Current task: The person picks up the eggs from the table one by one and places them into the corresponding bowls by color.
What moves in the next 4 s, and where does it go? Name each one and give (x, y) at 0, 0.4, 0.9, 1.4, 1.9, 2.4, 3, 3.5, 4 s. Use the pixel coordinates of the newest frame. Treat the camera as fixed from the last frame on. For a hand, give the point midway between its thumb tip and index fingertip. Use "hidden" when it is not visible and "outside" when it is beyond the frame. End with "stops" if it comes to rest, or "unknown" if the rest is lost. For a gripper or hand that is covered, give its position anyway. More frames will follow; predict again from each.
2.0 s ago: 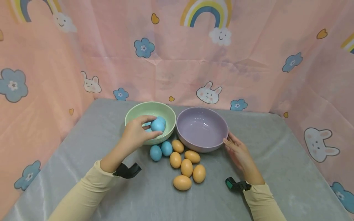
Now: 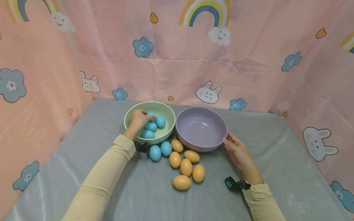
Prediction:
left hand: (156, 114) (157, 117) (159, 113) (154, 132) (154, 143) (155, 148) (155, 151) (159, 151) (160, 152)

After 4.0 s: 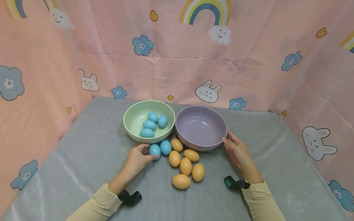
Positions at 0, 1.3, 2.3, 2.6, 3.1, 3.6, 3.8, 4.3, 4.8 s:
blue egg: (155, 152) (151, 134) (153, 103) (150, 103) (146, 112) (145, 114) (145, 116) (147, 119) (147, 121)
left hand: (160, 151) (156, 133) (158, 101) (155, 102) (152, 111) (151, 114) (150, 115) (152, 117) (153, 119)

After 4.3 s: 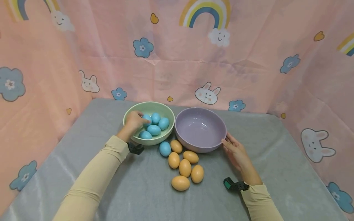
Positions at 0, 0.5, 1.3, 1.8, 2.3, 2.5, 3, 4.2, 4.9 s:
blue egg: (165, 149) (165, 149) (165, 149) (165, 149) (165, 149) (165, 149) (165, 149) (167, 148) (161, 126)
left hand: (152, 119) (152, 121) (159, 120) (169, 136) (170, 147) (169, 149) (168, 149) (172, 147) (165, 127)

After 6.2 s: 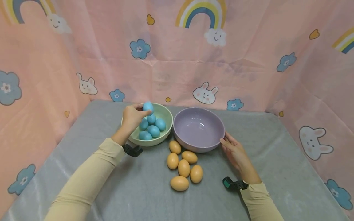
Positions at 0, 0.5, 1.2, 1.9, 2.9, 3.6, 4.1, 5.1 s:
blue egg: (148, 109) (144, 111) (144, 117) (144, 119) stops
orange egg: (173, 161) (173, 161) (173, 161) (173, 161) (173, 161) (173, 161) (173, 161) (184, 132)
left hand: (154, 108) (149, 111) (149, 117) (151, 115) (176, 140) (179, 154) (181, 157) (191, 130)

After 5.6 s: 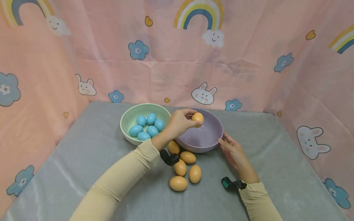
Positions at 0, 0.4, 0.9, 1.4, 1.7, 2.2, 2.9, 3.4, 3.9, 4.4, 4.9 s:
orange egg: (197, 120) (209, 116) (206, 128) (203, 133) (202, 136) (196, 133) stops
orange egg: (179, 184) (179, 184) (179, 184) (179, 184) (179, 184) (179, 184) (179, 184) (179, 184) (179, 185) (179, 184) (184, 158)
left hand: (205, 118) (216, 115) (212, 126) (209, 133) (209, 134) (203, 129) (192, 167) (189, 176) (188, 182) (187, 182) (191, 156)

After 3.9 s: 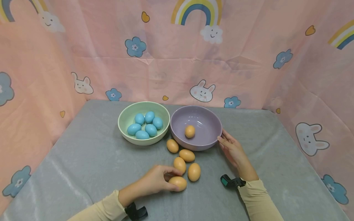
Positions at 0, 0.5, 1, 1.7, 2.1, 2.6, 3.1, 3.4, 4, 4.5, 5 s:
orange egg: (178, 184) (177, 183) (183, 156) (197, 123) (200, 116) (199, 119) (198, 124) (197, 127) (193, 125) stops
left hand: (187, 181) (186, 181) (190, 155) (204, 121) (206, 115) (206, 117) (204, 123) (204, 126) (201, 123) (189, 144) (188, 159)

